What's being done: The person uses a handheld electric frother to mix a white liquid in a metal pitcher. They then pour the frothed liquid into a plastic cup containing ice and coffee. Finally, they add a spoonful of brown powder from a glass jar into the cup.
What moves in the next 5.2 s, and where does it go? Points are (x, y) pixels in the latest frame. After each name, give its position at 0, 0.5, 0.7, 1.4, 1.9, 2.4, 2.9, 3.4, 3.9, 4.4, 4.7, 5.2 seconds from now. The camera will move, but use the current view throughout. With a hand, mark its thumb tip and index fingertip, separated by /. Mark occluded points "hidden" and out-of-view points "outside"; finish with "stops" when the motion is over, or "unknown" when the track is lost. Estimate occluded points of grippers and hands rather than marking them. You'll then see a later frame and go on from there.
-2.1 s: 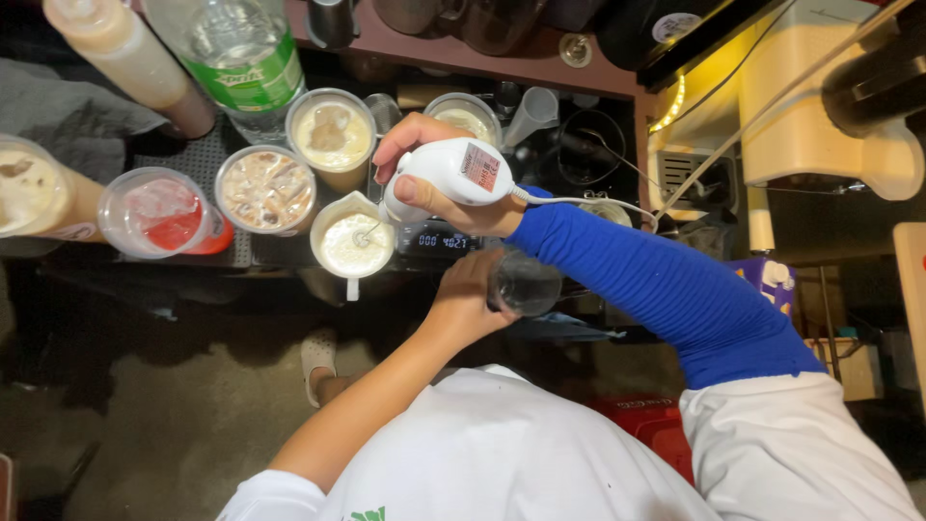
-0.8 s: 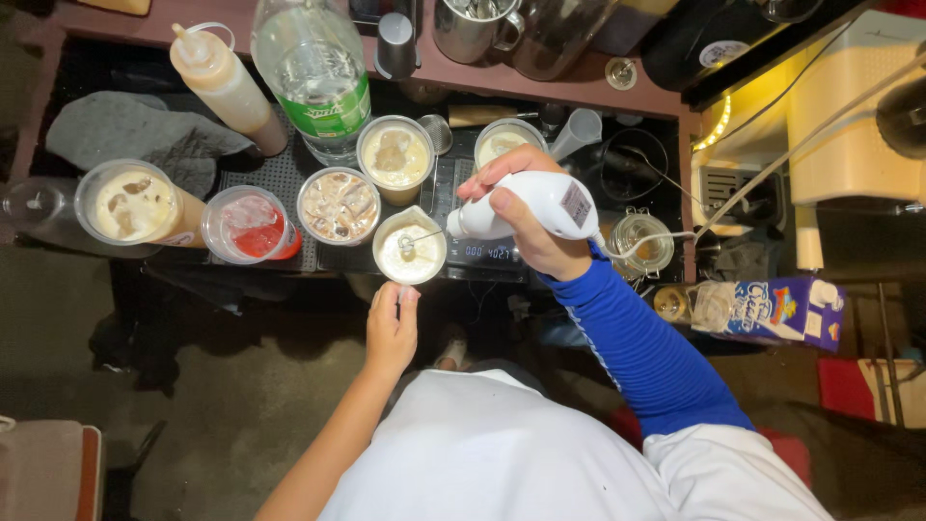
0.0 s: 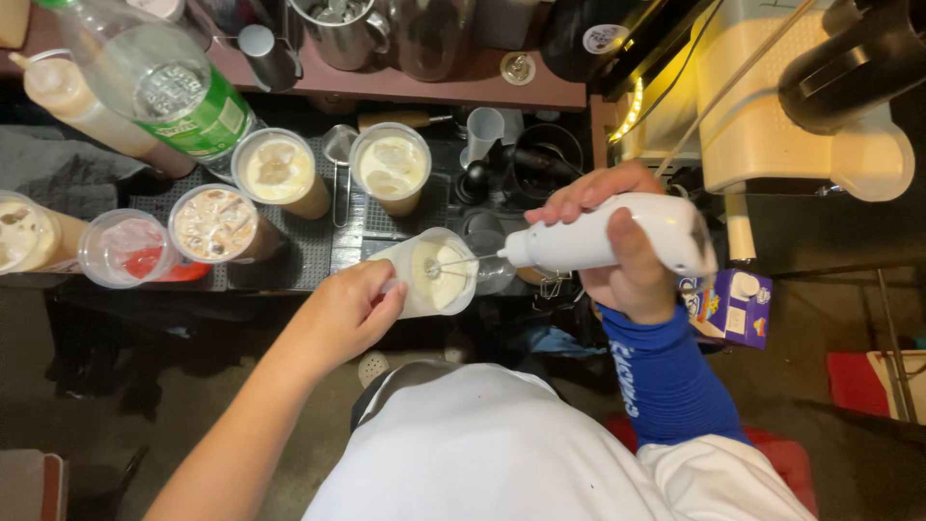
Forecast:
white handheld electric frother: (611, 236) (610, 223) (608, 224) (602, 223) (499, 287) (504, 304) (486, 389) (478, 420) (480, 427) stops
translucent measuring pitcher with handle: (428, 274) (451, 262) (449, 259) (443, 264) (415, 271) (399, 282) (393, 293) (397, 295) (394, 295) (386, 294) stops
left hand: (403, 289)/(376, 300) (425, 279)/(399, 286) (428, 275)/(399, 283) (394, 283)/(376, 293) (387, 306)/(378, 310) (391, 327)/(394, 320) (406, 338)/(405, 320) (412, 340)/(410, 321) (412, 338)/(408, 319) (406, 334)/(402, 314) stops
right hand: (619, 218)/(594, 204) (610, 208)/(588, 193) (609, 209)/(586, 194) (615, 208)/(588, 193) (447, 298)/(457, 276) (448, 307)/(452, 294) (436, 397)/(446, 386) (431, 438)/(441, 435) (437, 449)/(448, 444) (439, 452)/(451, 446) (442, 458)/(453, 451) (442, 458)/(456, 452)

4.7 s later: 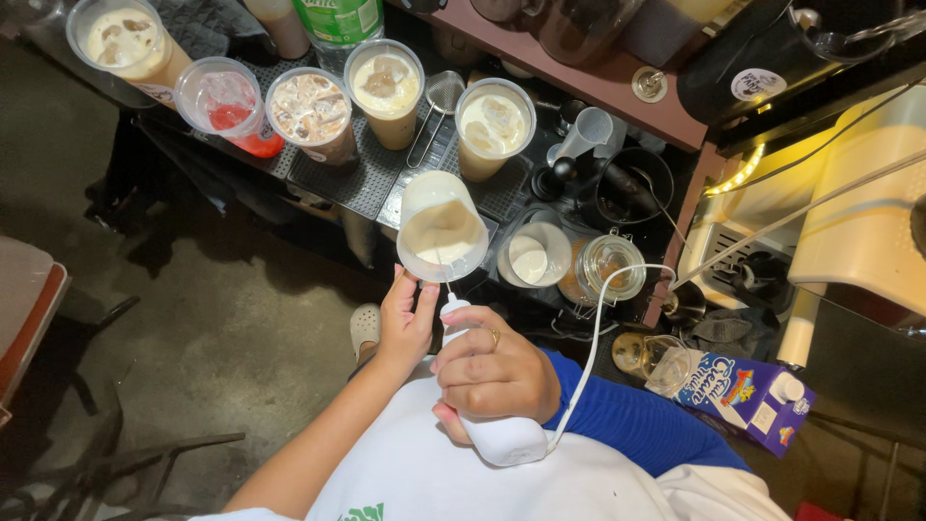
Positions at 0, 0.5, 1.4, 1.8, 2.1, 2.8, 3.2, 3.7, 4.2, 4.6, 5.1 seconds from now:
white handheld electric frother: (486, 397) (488, 396) (490, 384) (490, 382) (490, 382) (493, 381) (500, 372) (489, 383) (496, 388) (504, 362) (490, 372)
right hand: (434, 404)/(450, 400) (434, 404)/(453, 403) (436, 390)/(457, 390) (438, 390)/(459, 390) (438, 392)/(458, 391) (442, 392)/(462, 388) (448, 375)/(471, 375) (435, 395)/(455, 393) (444, 396)/(466, 393) (452, 365)/(473, 368) (437, 380)/(456, 378)

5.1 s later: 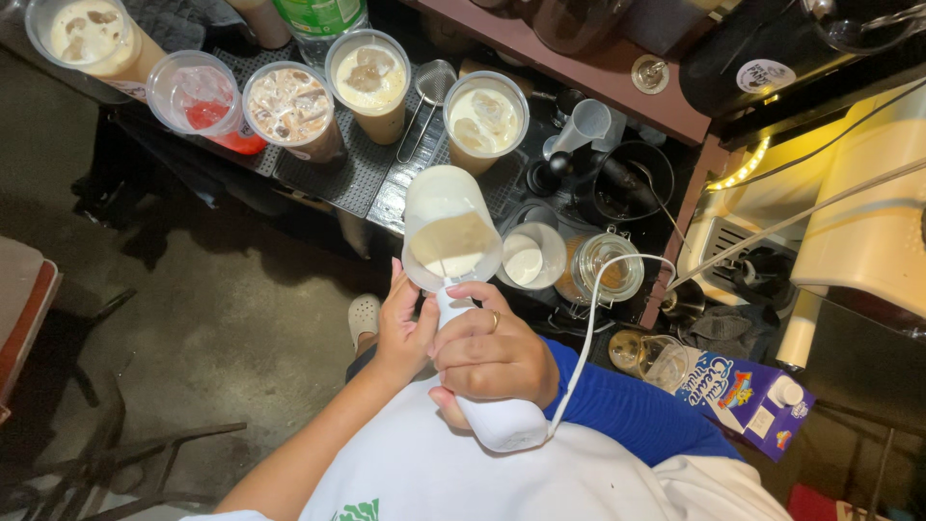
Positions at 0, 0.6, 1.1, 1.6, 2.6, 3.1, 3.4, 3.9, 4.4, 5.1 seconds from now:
white handheld electric frother: (485, 379) (484, 383) (488, 388) (490, 397) (491, 407) stops
translucent measuring pitcher with handle: (450, 232) (457, 241) (437, 227) (437, 221) (432, 216) stops
left hand: (436, 295)/(445, 271) (442, 299)/(447, 279) (430, 283)/(436, 265) (430, 279)/(435, 257) (427, 275)/(429, 248) (427, 275)/(430, 248) (426, 275)/(428, 247) (428, 278)/(432, 251) (428, 277)/(432, 250) (424, 272)/(427, 246)
right hand: (431, 388)/(449, 386) (432, 390)/(451, 392) (433, 392)/(455, 396) (437, 406)/(458, 406) (438, 421)/(464, 422) (437, 425)/(464, 428) stops

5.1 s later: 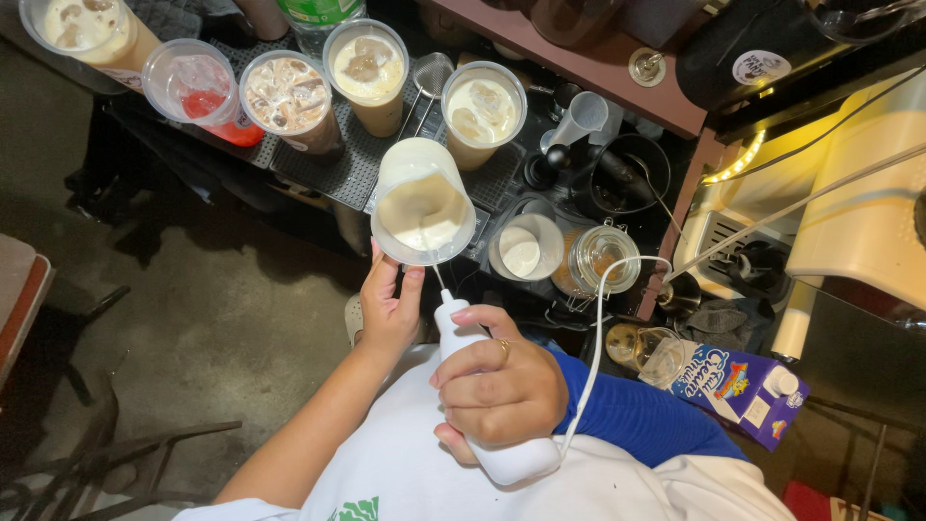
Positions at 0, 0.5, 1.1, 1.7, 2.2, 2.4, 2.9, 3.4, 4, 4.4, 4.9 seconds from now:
white handheld electric frother: (488, 404) (485, 405) (498, 393) (497, 394) (497, 406) (504, 398) (508, 388) (493, 407) stops
translucent measuring pitcher with handle: (422, 205) (429, 211) (433, 226) (433, 218) (424, 208) (423, 208) (449, 230) (436, 214) (425, 204) stops
left hand: (420, 265)/(423, 238) (426, 270)/(430, 246) (428, 285)/(433, 262) (427, 278)/(432, 252) (420, 267)/(422, 242) (420, 268)/(421, 242) (439, 290)/(446, 270) (430, 272)/(434, 251) (424, 265)/(424, 237) stops
right hand: (433, 422)/(462, 422) (432, 423)/(461, 423) (442, 399)/(466, 403) (442, 399)/(467, 408) (446, 420)/(471, 422) (451, 404)/(474, 410) (454, 396)/(479, 404) (441, 426)/(471, 427) stops

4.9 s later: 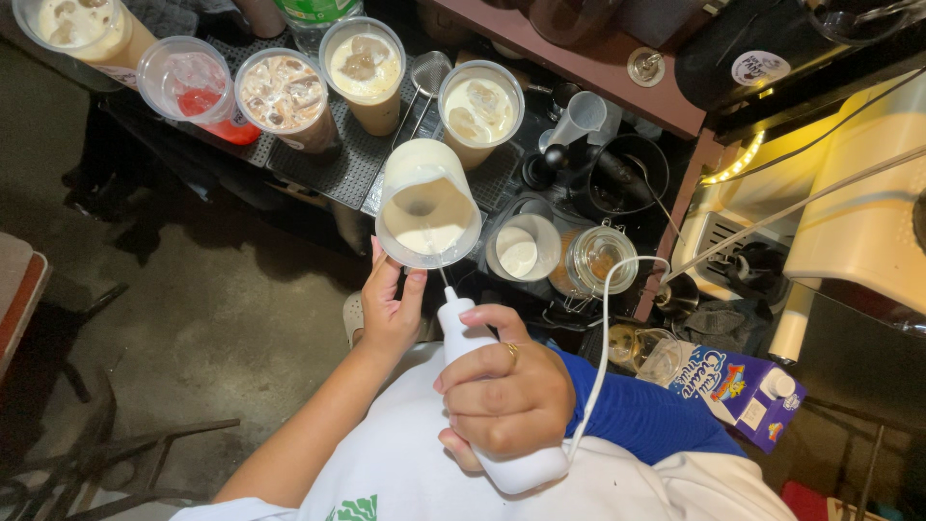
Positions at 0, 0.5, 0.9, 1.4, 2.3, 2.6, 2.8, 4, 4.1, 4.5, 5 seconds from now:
white handheld electric frother: (493, 407) (495, 411) (499, 407) (498, 401) (498, 403) (501, 407) (503, 407) (507, 403) (504, 404) (521, 386) (586, 276)
translucent measuring pitcher with handle: (427, 207) (421, 202) (421, 202) (437, 210) (438, 205) (430, 201) (424, 198) (430, 201) (432, 201) (437, 207) (449, 241)
left hand: (423, 268)/(425, 240) (419, 263)/(422, 236) (418, 263)/(419, 235) (429, 270)/(435, 250) (430, 263)/(435, 248) (421, 259)/(426, 242) (417, 257)/(423, 241) (421, 260)/(424, 235) (423, 261)/(425, 234) (418, 259)/(421, 252) (411, 268)/(409, 279)
right hand: (438, 425)/(466, 428) (440, 433)/(470, 432) (442, 421)/(473, 426) (444, 416)/(473, 420) (442, 422)/(477, 426) (446, 423)/(478, 427) (450, 421)/(481, 426) (451, 415)/(483, 421) (448, 415)/(483, 423) (469, 393)/(488, 400) (533, 276)/(543, 245)

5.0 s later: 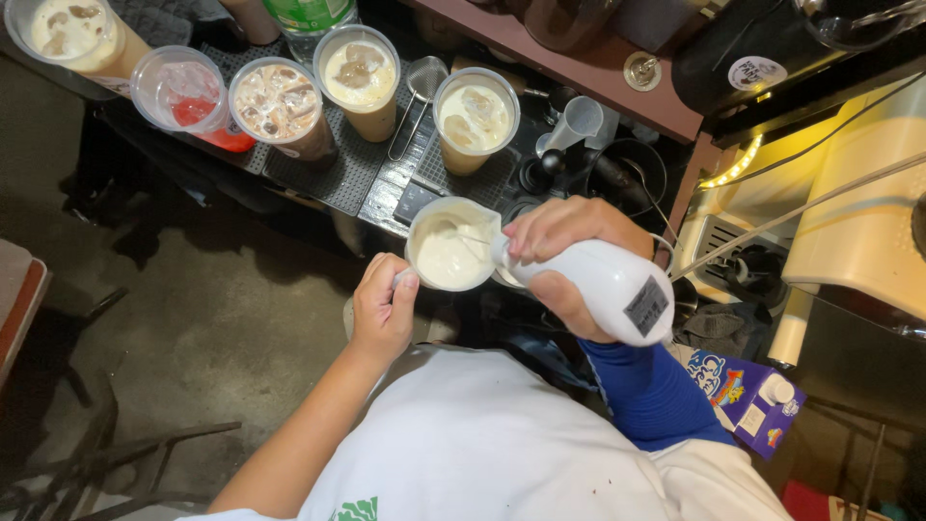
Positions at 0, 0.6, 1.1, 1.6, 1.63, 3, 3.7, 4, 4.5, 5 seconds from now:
white handheld electric frother: (587, 282) (580, 271) (584, 269) (599, 313) (600, 316) (583, 283) (578, 272) (564, 274) (524, 285) (523, 270)
left hand: (413, 272)/(411, 282) (412, 272)/(411, 280) (414, 270)/(411, 276) (420, 274)/(421, 273) (420, 275)/(422, 272) (410, 274)/(405, 283) (397, 256)/(394, 259) (401, 243)/(397, 248) (406, 238)/(405, 248) (414, 233)/(414, 241)
right hand: (535, 282)/(544, 252) (501, 266)/(512, 257) (504, 255)/(515, 246) (519, 299)/(531, 291) (522, 300)/(534, 291) (526, 273)/(534, 262) (547, 243)/(554, 236) (540, 244)/(549, 238) (484, 241)/(493, 239) (475, 225)/(485, 226)

